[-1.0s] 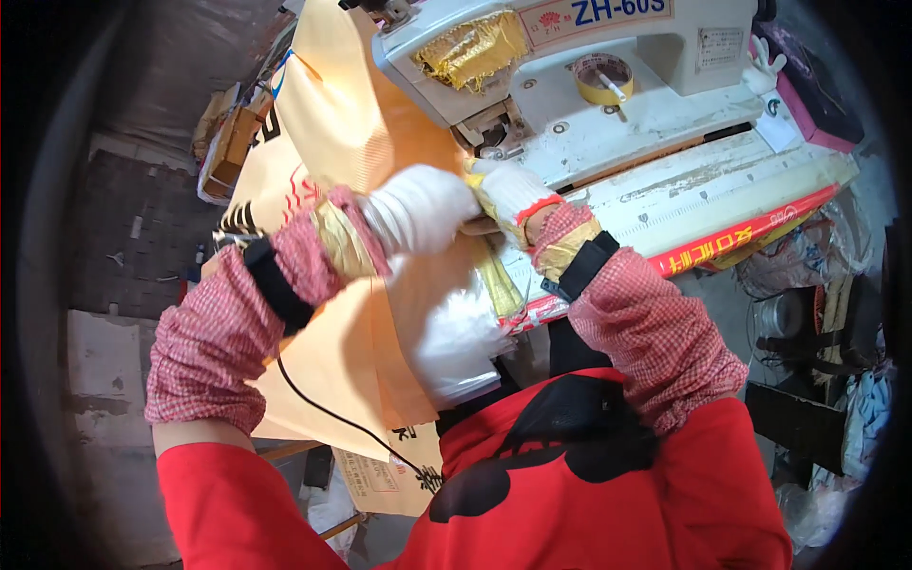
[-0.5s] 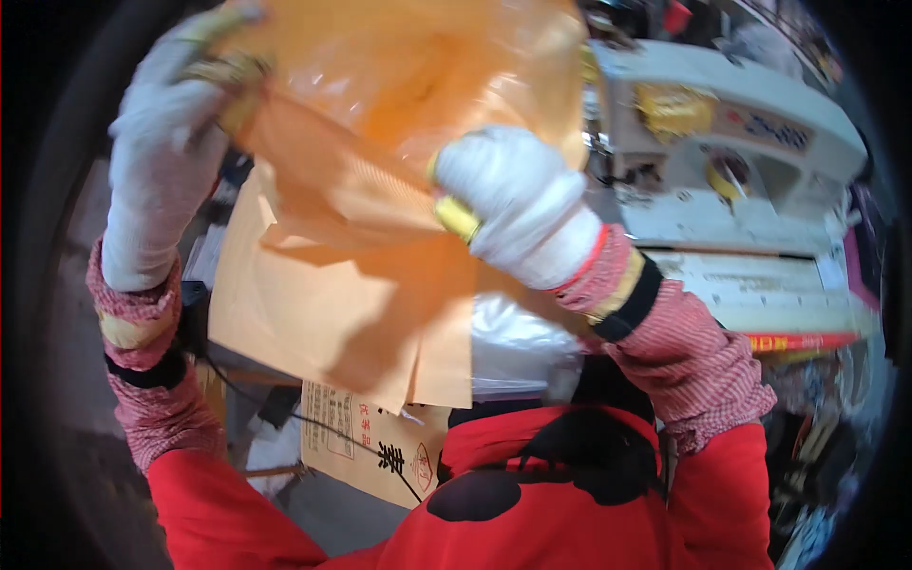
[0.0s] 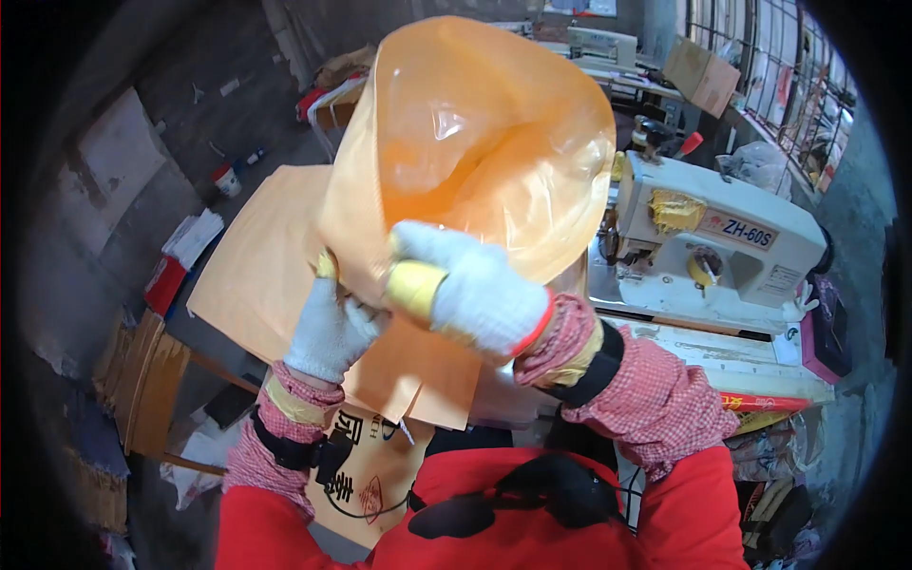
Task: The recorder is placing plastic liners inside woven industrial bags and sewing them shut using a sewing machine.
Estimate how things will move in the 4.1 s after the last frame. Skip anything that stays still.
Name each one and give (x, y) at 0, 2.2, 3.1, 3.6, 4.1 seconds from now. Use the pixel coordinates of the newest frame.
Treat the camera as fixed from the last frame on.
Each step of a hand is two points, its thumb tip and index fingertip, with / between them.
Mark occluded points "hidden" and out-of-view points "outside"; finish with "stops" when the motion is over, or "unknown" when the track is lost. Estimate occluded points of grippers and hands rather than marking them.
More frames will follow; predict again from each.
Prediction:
tan woven bag with plastic liner: (456, 164) (266, 460) (352, 457) (336, 492) (375, 448)
left hand: (318, 253)/(369, 253) outside/(277, 569) (384, 564)/(385, 568) (368, 540)/(365, 543) (481, 266)/(488, 245)
right hand: (385, 291)/(388, 272) (322, 354)/(302, 349) (444, 391)/(448, 387) (412, 450)/(403, 440) (513, 282)/(513, 268)

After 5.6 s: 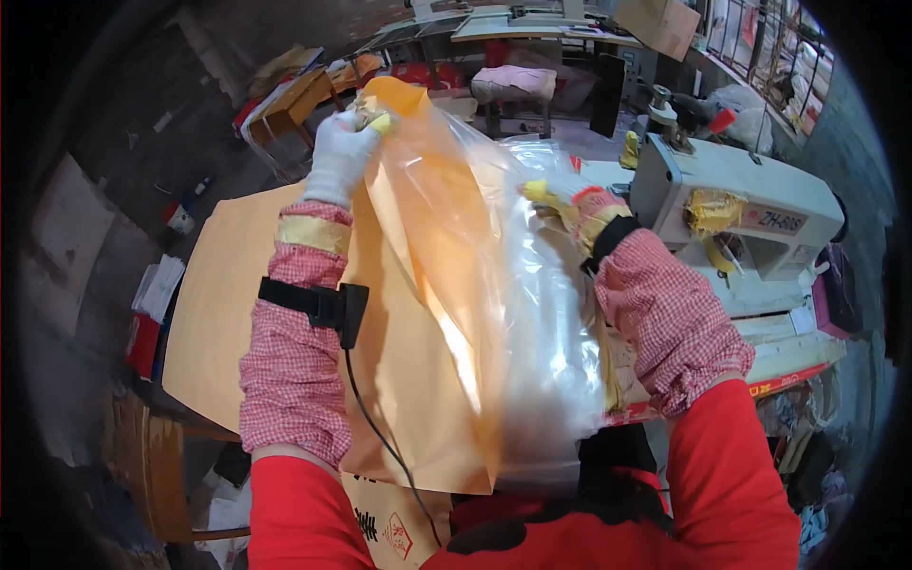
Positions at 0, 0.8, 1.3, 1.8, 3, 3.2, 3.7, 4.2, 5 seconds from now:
tan woven bag with plastic liner: (399, 299) (320, 310) (326, 345) (293, 357) (507, 363) (493, 362) (505, 380) (481, 319) (493, 283)
left hand: (392, 114)/(393, 113) (230, 162)/(236, 159) (172, 431)/(170, 385) (391, 7)/(387, 2) (567, 201)/(569, 193) (572, 227)/(576, 215) (648, 357)/(647, 315) (621, 561)/(580, 516) (607, 554)/(596, 532)
right hand: (517, 195)/(524, 188) (386, 296)/(389, 291) (457, 235)/(456, 220) (418, 351)/(424, 341) (632, 425)/(630, 412) (625, 320)/(616, 298) (626, 300)/(623, 292) (607, 303)/(607, 295) (604, 322)/(600, 321)

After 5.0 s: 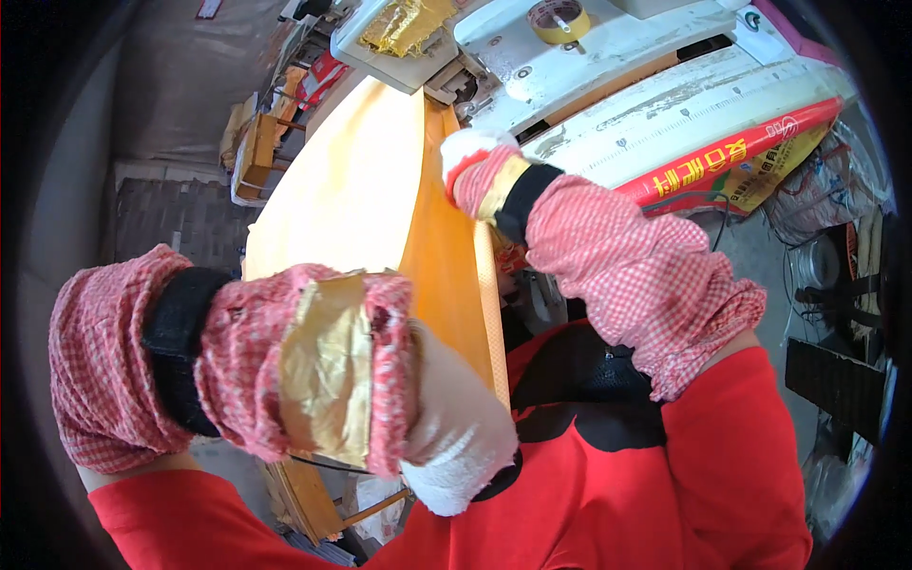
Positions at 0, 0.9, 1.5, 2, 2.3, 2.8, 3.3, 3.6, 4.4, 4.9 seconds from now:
tan woven bag with plastic liner: (378, 199) (371, 231) (364, 257) (356, 271) (361, 266) (353, 252) (362, 112) (343, 190) (351, 165) (338, 189)
left hand: (452, 425)/(441, 397) (486, 481)/(490, 471) (482, 477)/(485, 457) (465, 475)/(471, 436) (435, 500)/(428, 463) (418, 498)/(416, 476) (419, 246)/(423, 219) (227, 258)/(223, 232) (362, 296)/(373, 283) (365, 356)/(386, 329)
right hand: (452, 178)/(460, 177) (467, 212)/(468, 207) (508, 210)/(494, 200) (498, 169)/(487, 179) (466, 214)/(480, 195) (485, 219)/(492, 208) (455, 175)/(460, 170) (457, 176)/(457, 175) (490, 164)/(482, 148) (466, 203)/(444, 192)

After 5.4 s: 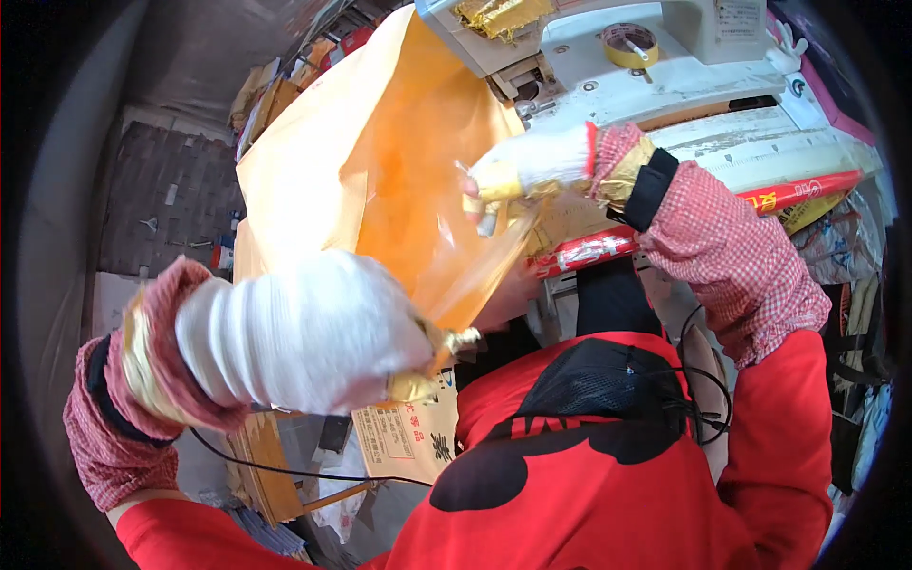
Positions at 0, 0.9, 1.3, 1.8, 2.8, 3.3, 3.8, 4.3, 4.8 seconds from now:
tan woven bag with plastic liner: (370, 171) (383, 223) (390, 214) (407, 95) (403, 141) (397, 144) (392, 139) (393, 147) (388, 130)
left hand: (382, 394)/(386, 357) (504, 438)/(508, 428) (540, 411)/(547, 401) (465, 279)/(472, 263) (546, 335)/(545, 320) (475, 226)/(477, 215) (492, 173)/(499, 165) (505, 217)/(514, 209) (528, 262)/(534, 241)
right hand: (489, 230)/(483, 213) (518, 157)/(535, 146) (527, 175)/(532, 171) (511, 183)/(517, 178) (512, 194)/(520, 187) (549, 201)/(550, 176) (536, 147)/(529, 164) (529, 151)/(527, 166) (545, 178)/(548, 173)

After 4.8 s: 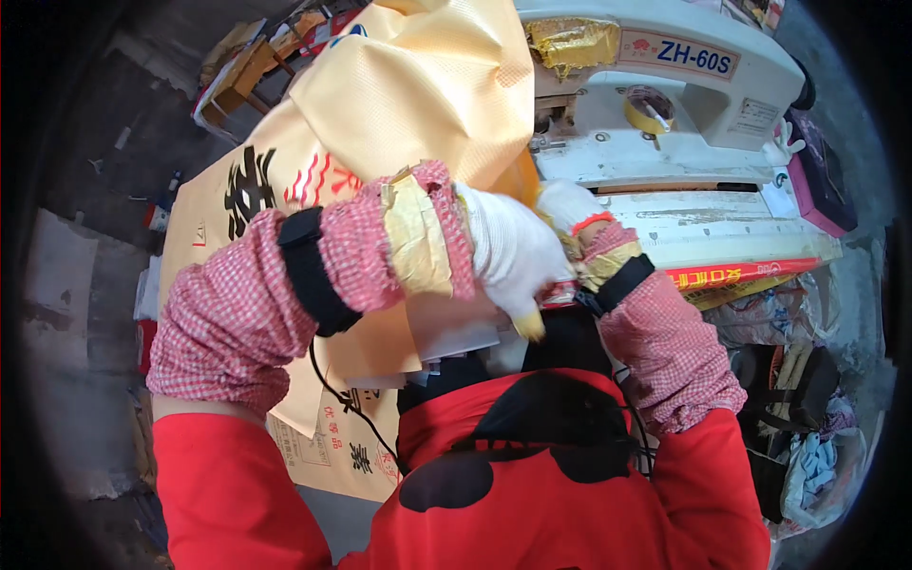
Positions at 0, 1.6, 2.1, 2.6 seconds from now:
tan woven bag with plastic liner: (392, 121) (137, 142) (258, 245) (301, 277)
right hand: (533, 211)/(533, 207) (695, 33)/(678, 41) (406, 378)/(382, 364) (414, 84)/(416, 68)

